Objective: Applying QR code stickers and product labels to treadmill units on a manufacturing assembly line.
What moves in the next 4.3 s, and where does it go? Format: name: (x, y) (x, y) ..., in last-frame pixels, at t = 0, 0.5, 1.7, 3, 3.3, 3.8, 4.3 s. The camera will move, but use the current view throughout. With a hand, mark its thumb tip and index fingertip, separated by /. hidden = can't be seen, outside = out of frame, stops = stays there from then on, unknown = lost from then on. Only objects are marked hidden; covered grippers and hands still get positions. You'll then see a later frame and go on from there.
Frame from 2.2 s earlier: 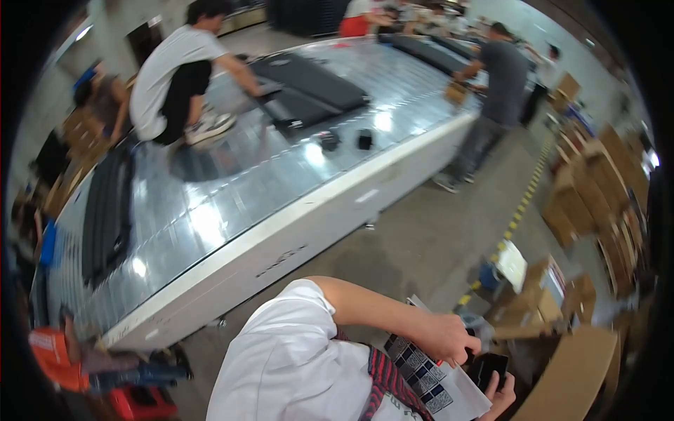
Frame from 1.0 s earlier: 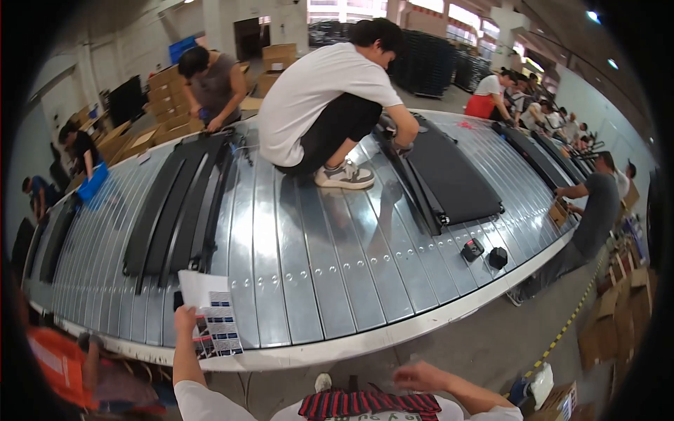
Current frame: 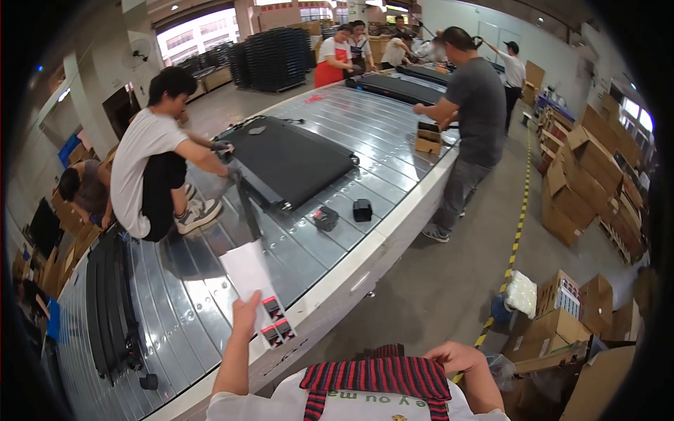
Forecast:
white sticker sheets: (259, 295) (454, 250) (527, 183) (498, 117) (492, 114) (489, 108) (474, 92)
left hand: (257, 293)/(255, 289) (436, 271)/(438, 270) (521, 181)/(517, 183) (496, 117)/(494, 119) (492, 115)/(491, 117) (492, 110)/(490, 111) (475, 92)/(473, 94)
right hand: (426, 372)/(416, 363) (428, 287)/(414, 282) (539, 191)/(533, 192) (521, 132)/(518, 132) (511, 122)/(508, 123) (504, 112)/(500, 113) (498, 105)/(492, 106)

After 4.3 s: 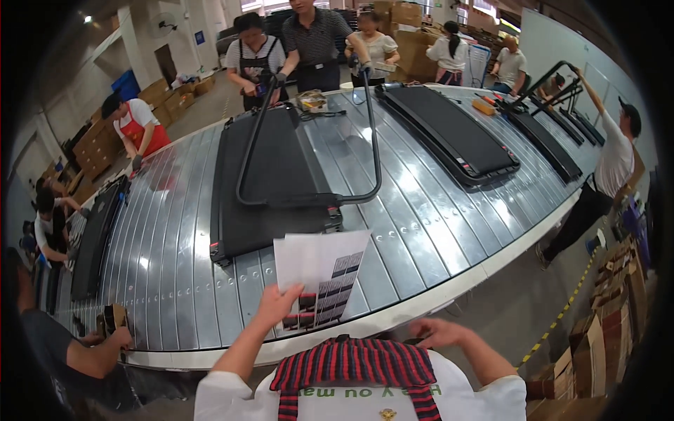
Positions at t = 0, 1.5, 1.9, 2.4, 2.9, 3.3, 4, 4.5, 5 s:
white sticker sheets: (319, 278) (295, 221) (290, 216) (267, 233) (257, 233) (246, 246) (328, 245) (314, 233) (307, 250)
red and black warning label: hidden (310, 237) hidden hidden hidden (286, 245) (316, 261) (312, 249) (342, 224)
left hand: (299, 288)/(297, 287) (288, 227)/(295, 232) (294, 236)/(296, 238) (280, 247)/(283, 251) (267, 253)/(273, 255) (239, 249)/(246, 252) (322, 254)/(322, 252) (314, 244)/(315, 239) (306, 259)/(307, 261)
right hand: (417, 349)/(409, 331) (311, 241)/(315, 234) (299, 245)/(305, 243) (288, 253)/(290, 253) (277, 258)/(278, 260) (300, 240)/(298, 241) (340, 243)/(339, 240) (322, 243)/(317, 236) (315, 268)/(311, 265)

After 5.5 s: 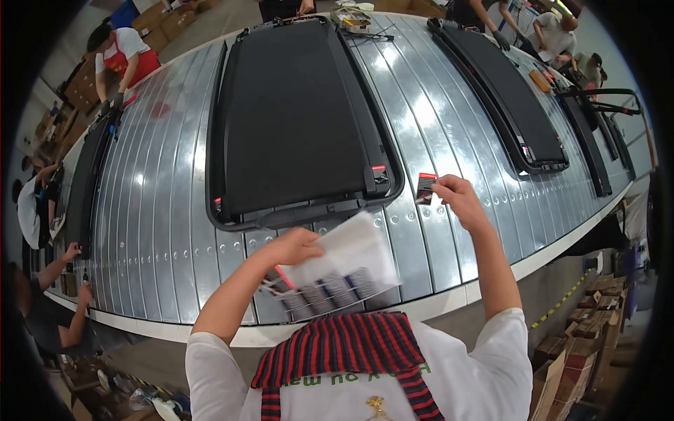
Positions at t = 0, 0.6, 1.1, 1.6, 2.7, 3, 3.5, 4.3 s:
white sticker sheets: (337, 272) (344, 201) (352, 202) (352, 202) (350, 203) (351, 201) (350, 201) (276, 148)
red and black warning label: (425, 188) (378, 154) (374, 155) (377, 154) (374, 152) (375, 151) (375, 152) hidden
left hand: (320, 253)/(322, 253) (348, 185)/(351, 184) (354, 180)/(359, 179) (356, 180)/(359, 180) (354, 179)/(359, 179) (357, 177)/(360, 178) (358, 179)/(360, 179) (242, 153)/(248, 151)
right hand: (434, 186)/(436, 191) (383, 152)/(386, 156) (378, 153)/(381, 156) (380, 151)/(381, 154) (378, 152)/(381, 156) (379, 152)/(382, 156) (379, 154)/(382, 157) (363, 137)/(346, 145)

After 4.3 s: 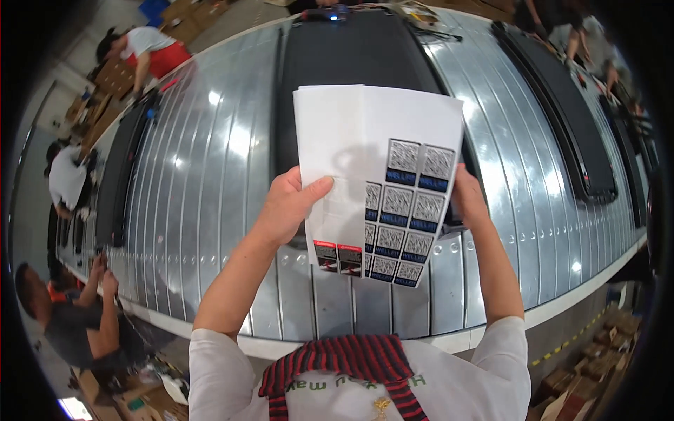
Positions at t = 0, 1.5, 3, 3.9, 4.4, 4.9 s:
white sticker sheets: (374, 179) (163, 312) (245, 292) (278, 275) (257, 280) (279, 270)
QR code sticker: hidden hidden (264, 310) (256, 292) (304, 208) (473, 184)
left hand: (332, 181)/(335, 174) (152, 319)/(167, 294) (218, 278)/(230, 263) (266, 272)/(277, 264) (258, 272)/(260, 269) (266, 257)/(272, 249)
right hand: (460, 167)/(438, 170) (162, 318)/(164, 306) (279, 321)/(280, 322) (262, 298)/(260, 294) (311, 204)/(314, 207) (452, 197)/(478, 189)

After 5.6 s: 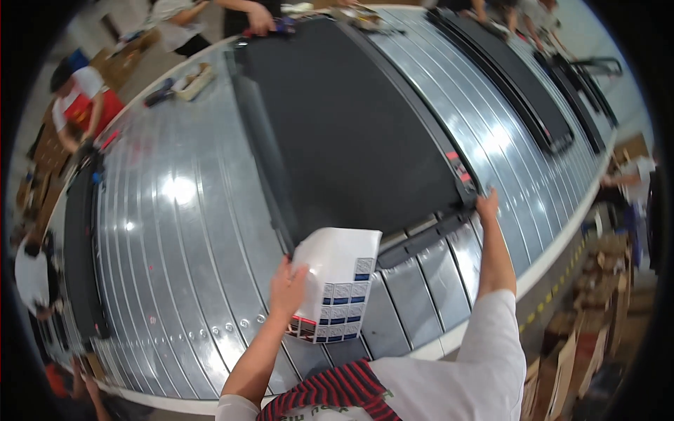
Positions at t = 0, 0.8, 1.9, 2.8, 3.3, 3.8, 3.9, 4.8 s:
white sticker sheets: (335, 284) (313, 303) (279, 300) (280, 296) (257, 350) (238, 413) outside outside
QR code sticker: (491, 191) (482, 173) (299, 232) (295, 233) (292, 231) (290, 237) stops
left hand: (304, 269)/(297, 260) (282, 298)/(279, 288) (281, 280)/(282, 276) (287, 273)/(287, 270) (234, 345)/(236, 340) outside/(219, 414) outside outside
right hand: (480, 196)/(493, 187) (473, 190)/(482, 178) (305, 228)/(310, 229) (304, 227)/(308, 230) (302, 252)/(294, 240) (223, 399)/(247, 411) outside unknown

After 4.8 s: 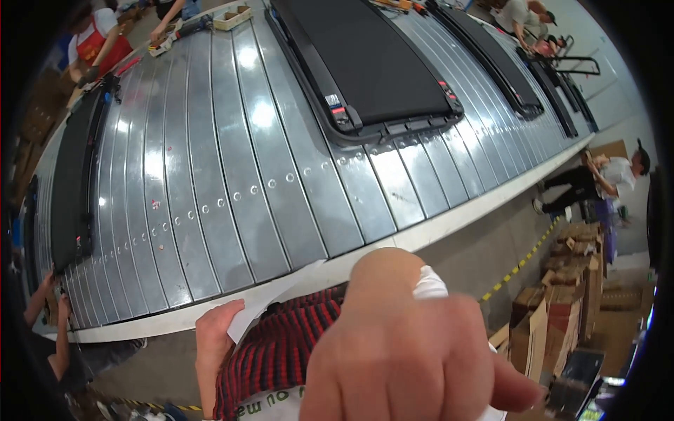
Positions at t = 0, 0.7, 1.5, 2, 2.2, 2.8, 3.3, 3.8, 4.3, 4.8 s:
white sticker sheets: (269, 298) (339, 237) (323, 233) (314, 239) (310, 242) (294, 244) (296, 245) (304, 238) (239, 218) (270, 212)
QR code sticker: (334, 102) (334, 102) (332, 102) (332, 102) (333, 102) (333, 102) (334, 102) (335, 103) (276, 195) (240, 230)
left hand: (240, 320)/(241, 305) (325, 254)/(319, 239) (304, 253)/(302, 237) (298, 253)/(294, 242) (295, 255)/(291, 243) (281, 256)/(276, 245) (276, 255)/(275, 245) (283, 258)/(281, 250) (228, 221)/(230, 217) (257, 208)/(263, 198)
right hand: (519, 395)/(438, 408) (334, 100)/(324, 87) (334, 107)/(326, 97) (335, 104)/(329, 92) (335, 103)/(328, 92) (336, 107)/(330, 96) (338, 106)/(337, 93) (342, 96)/(339, 92) (289, 161)/(287, 153) (250, 203)/(241, 192)

